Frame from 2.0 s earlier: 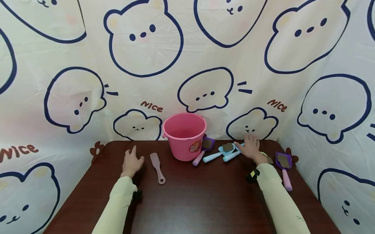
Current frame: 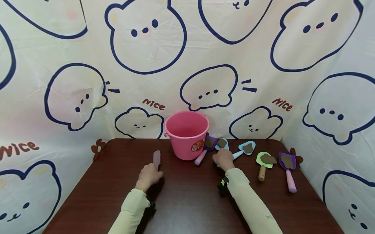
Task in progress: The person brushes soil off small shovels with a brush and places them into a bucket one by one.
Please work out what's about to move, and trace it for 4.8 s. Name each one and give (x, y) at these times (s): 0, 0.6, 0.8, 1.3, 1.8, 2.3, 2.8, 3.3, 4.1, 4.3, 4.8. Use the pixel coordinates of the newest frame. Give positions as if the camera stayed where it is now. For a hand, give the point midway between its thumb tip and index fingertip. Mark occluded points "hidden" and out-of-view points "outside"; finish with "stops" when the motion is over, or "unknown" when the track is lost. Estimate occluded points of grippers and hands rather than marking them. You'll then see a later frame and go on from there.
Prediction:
pink cleaning brush: (156, 164) (159, 164) (161, 163) (175, 165) (190, 160) (199, 157) (207, 158) (206, 161) (203, 161) (202, 161) (199, 161)
light blue toy shovel: (223, 148) (224, 147) (224, 147) (227, 147) (225, 151) (218, 157) (211, 161) (211, 163) stops
flat brown piece of soil: (221, 142) (221, 140) (221, 139) (224, 138) (218, 142) (206, 146) (199, 155) (198, 155) (196, 156) stops
left hand: (154, 175) (151, 172) (153, 170) (168, 170) (183, 166) (192, 162) (199, 164) (199, 166) (196, 167) (194, 167) (191, 167)
right hand: (213, 159) (215, 159) (217, 159) (224, 160) (227, 164) (222, 168) (215, 169) stops

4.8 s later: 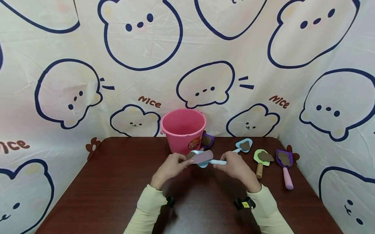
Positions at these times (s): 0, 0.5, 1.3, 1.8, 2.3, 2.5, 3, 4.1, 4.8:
pink cleaning brush: (196, 159) (191, 160) (186, 157) (202, 160) (198, 161) (196, 161) (191, 162) (179, 158) (197, 157)
flat brown piece of soil: (190, 155) (191, 155) (195, 160) (193, 156) (192, 156) (191, 157) (190, 156) (195, 164) (190, 177)
left hand: (187, 165) (183, 165) (178, 163) (193, 167) (190, 168) (187, 168) (183, 168) (169, 164) (189, 164)

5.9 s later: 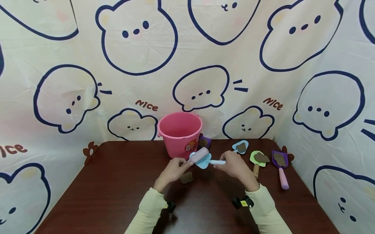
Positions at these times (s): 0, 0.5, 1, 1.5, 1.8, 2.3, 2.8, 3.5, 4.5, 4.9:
pink cleaning brush: (194, 159) (185, 156) (182, 154) (193, 156) (199, 159) (198, 160) (194, 159) (182, 157) (179, 154) (183, 153)
left hand: (186, 168) (178, 164) (176, 162) (185, 166) (191, 167) (191, 168) (185, 168) (176, 164) (172, 161) (176, 161)

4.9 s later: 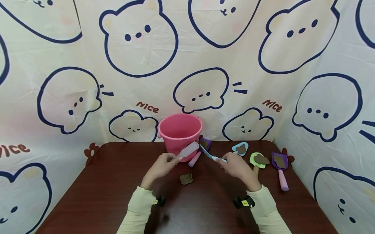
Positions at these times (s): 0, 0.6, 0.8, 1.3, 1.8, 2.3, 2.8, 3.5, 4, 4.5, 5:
pink cleaning brush: (183, 153) (189, 155) (191, 155) (197, 155) (198, 156) (196, 156) (192, 155) (185, 153) (188, 152) (196, 156) (198, 156)
left hand: (176, 162) (181, 164) (183, 164) (189, 165) (190, 165) (188, 165) (184, 164) (179, 163) (181, 162) (188, 165) (191, 167)
right hand: (216, 165) (211, 164) stops

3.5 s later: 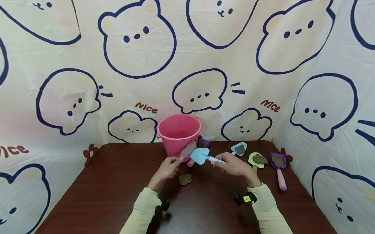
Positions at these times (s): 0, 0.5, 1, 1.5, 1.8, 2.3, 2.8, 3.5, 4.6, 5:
pink cleaning brush: (184, 153) (187, 152) (195, 156) (197, 156) (196, 156) (191, 155) (186, 154) (188, 154) (196, 156) (193, 155)
left hand: (177, 163) (179, 162) (187, 166) (190, 167) (189, 166) (185, 166) (180, 165) (182, 164) (190, 167) (187, 166)

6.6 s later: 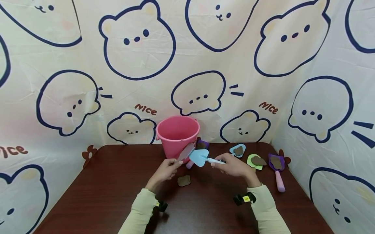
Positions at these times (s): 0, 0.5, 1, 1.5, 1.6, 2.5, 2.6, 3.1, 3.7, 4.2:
light blue toy shovel: (207, 159) (211, 154) (209, 141) (197, 128) (195, 127) (190, 133) (190, 133) (188, 134) (190, 129) (192, 129)
right hand: (209, 168) (214, 164) (210, 149) (196, 131) (194, 129) (186, 131) (186, 131) stops

